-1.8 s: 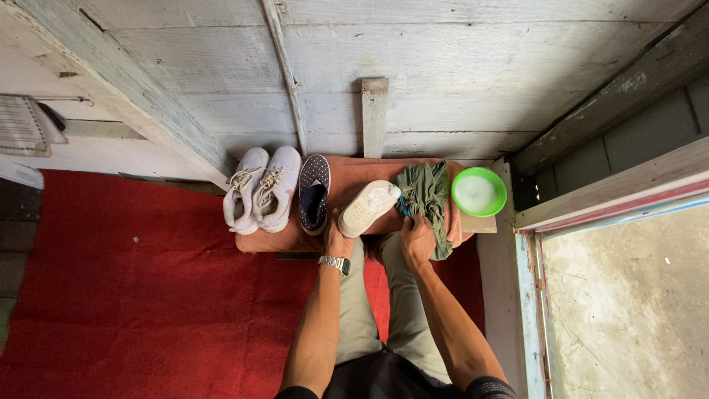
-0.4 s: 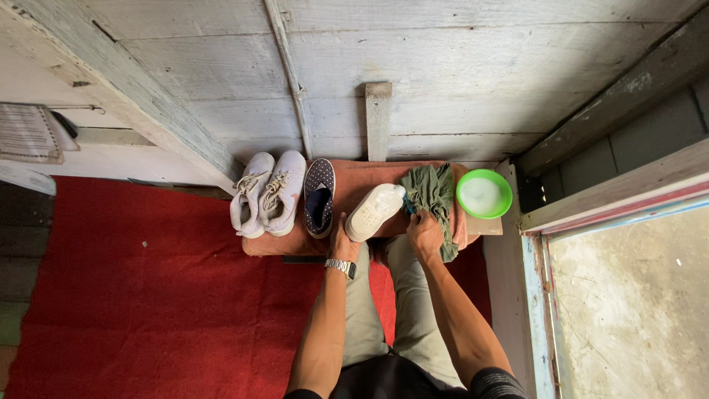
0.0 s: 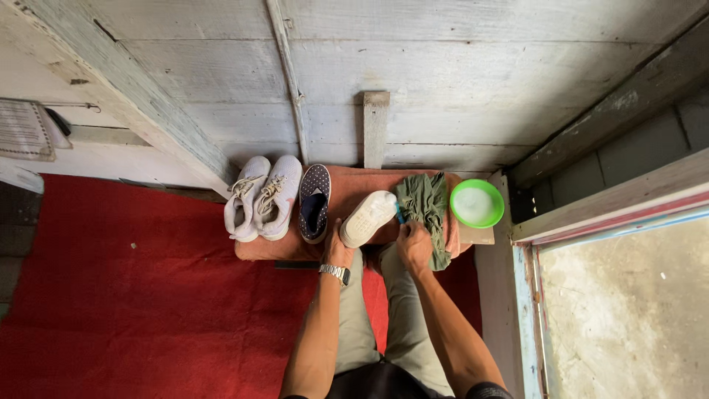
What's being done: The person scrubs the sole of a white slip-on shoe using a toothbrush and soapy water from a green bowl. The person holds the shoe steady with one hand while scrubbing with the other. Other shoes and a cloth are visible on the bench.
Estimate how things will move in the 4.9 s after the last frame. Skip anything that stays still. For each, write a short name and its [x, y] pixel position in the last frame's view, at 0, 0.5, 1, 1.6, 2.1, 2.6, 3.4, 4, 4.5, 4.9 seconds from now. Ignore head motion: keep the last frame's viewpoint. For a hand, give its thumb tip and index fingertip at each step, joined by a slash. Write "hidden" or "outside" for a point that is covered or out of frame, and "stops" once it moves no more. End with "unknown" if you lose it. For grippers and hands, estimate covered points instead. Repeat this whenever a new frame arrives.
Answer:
blue toothbrush: [399, 215] [394, 217] [392, 217] [393, 218] [387, 224] [390, 223] [386, 222] [395, 220] [393, 219] [399, 219]
left hand: [356, 236]/[338, 216] [337, 221]/[339, 217] [331, 222]/[333, 216] [337, 223]/[339, 216] [332, 222]/[335, 216] [337, 223]/[338, 216] [335, 217]/[340, 212] [330, 217]/[337, 213] [331, 218]/[337, 215] [332, 222]/[338, 218]

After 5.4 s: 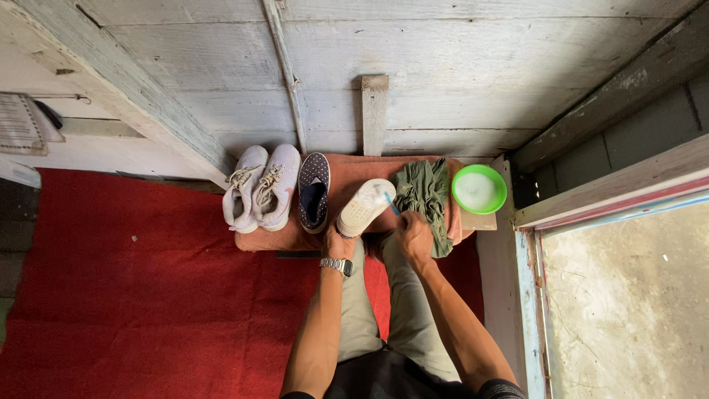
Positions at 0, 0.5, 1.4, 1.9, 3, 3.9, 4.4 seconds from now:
blue toothbrush: [393, 206] [400, 207] [394, 203] [395, 202] [403, 202] [396, 201] [408, 198]
left hand: [334, 216]/[339, 207] [338, 215]/[344, 205] [344, 215]/[347, 207] [357, 219]/[352, 207] [338, 212]/[343, 205] stops
right hand: [398, 221]/[400, 222] [406, 214]/[407, 220] [401, 217]/[403, 220] [401, 214]/[403, 215] [409, 213]/[412, 218] [404, 213]/[409, 215] [421, 209]/[427, 211]

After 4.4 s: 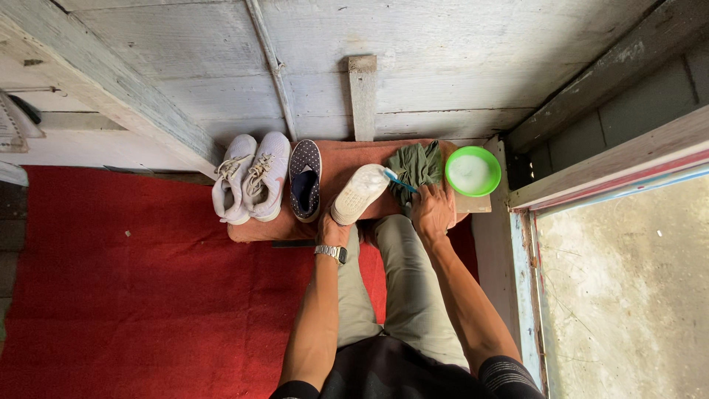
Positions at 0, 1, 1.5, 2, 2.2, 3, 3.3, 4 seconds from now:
blue toothbrush: [400, 183] [396, 184] [392, 188] [392, 187] [382, 189] [387, 187] [384, 189] [379, 194]
right hand: [413, 193]/[419, 195] [406, 196]/[406, 199] [400, 201]/[402, 203] [404, 200]/[404, 203] [395, 200]/[397, 205] [396, 198]/[398, 201] [398, 198]/[399, 202] [394, 204]/[396, 207]

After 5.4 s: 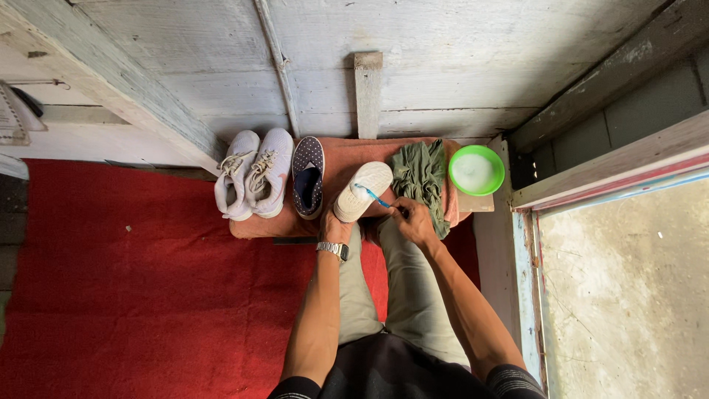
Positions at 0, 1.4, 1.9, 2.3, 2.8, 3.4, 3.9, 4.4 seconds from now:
blue toothbrush: [374, 196] [380, 194] [361, 210] [368, 203] [368, 207] [375, 203] [371, 204] [367, 211]
left hand: [336, 199]/[336, 189] [334, 202]/[335, 190] [352, 204]/[347, 195] [336, 200]/[336, 191] [338, 202]/[339, 192] [338, 204]/[340, 192] [361, 209]/[349, 193] [352, 208]/[345, 196]
right hand: [391, 205]/[392, 209] [393, 208]/[393, 209] [374, 225]/[375, 226] [383, 217]/[386, 216] [381, 221]/[386, 221] [388, 216]/[393, 220] [386, 216]/[389, 220] [385, 220]/[387, 224]

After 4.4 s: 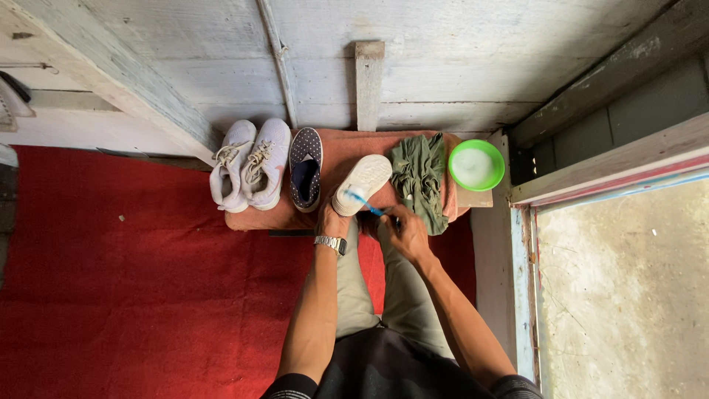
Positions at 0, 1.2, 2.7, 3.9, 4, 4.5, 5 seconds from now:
left hand: [351, 200]/[344, 188] [354, 199]/[349, 189] [351, 203]/[343, 188] [335, 192]/[336, 183] [334, 189]/[335, 180] [356, 199]/[348, 191] [352, 198]/[350, 187]

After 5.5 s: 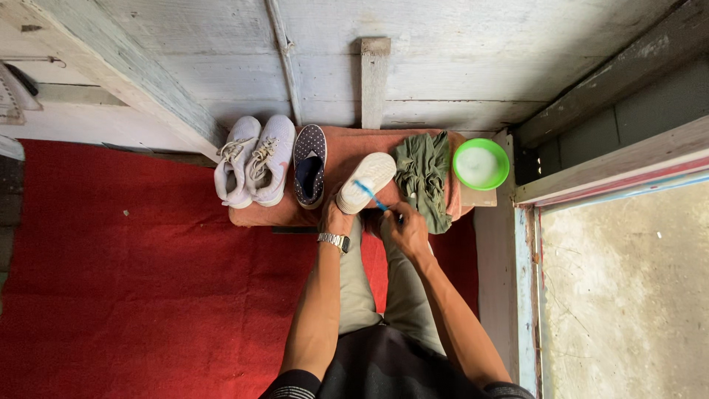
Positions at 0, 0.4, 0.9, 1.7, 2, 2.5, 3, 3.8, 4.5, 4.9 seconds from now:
blue toothbrush: [373, 196] [376, 194] [369, 199] [378, 191] [377, 193] [378, 191] [380, 189] [388, 180] [387, 178] [383, 183]
left hand: [352, 193]/[349, 181] [343, 190]/[345, 180] [355, 196]/[349, 181] [334, 192]/[335, 181] [345, 193]/[344, 182] [365, 197]/[352, 184] [359, 197]/[352, 182] [347, 193]/[348, 180] [348, 193]/[343, 179] [340, 192]/[341, 179]
right hand: [386, 211]/[389, 212] [389, 210]/[391, 211] [381, 213]/[384, 215] [390, 205]/[393, 207] [389, 207]/[393, 209] [390, 206]/[394, 207] [390, 203]/[396, 202] [400, 196]/[401, 198] [398, 192]/[400, 199] [394, 199]/[396, 198]

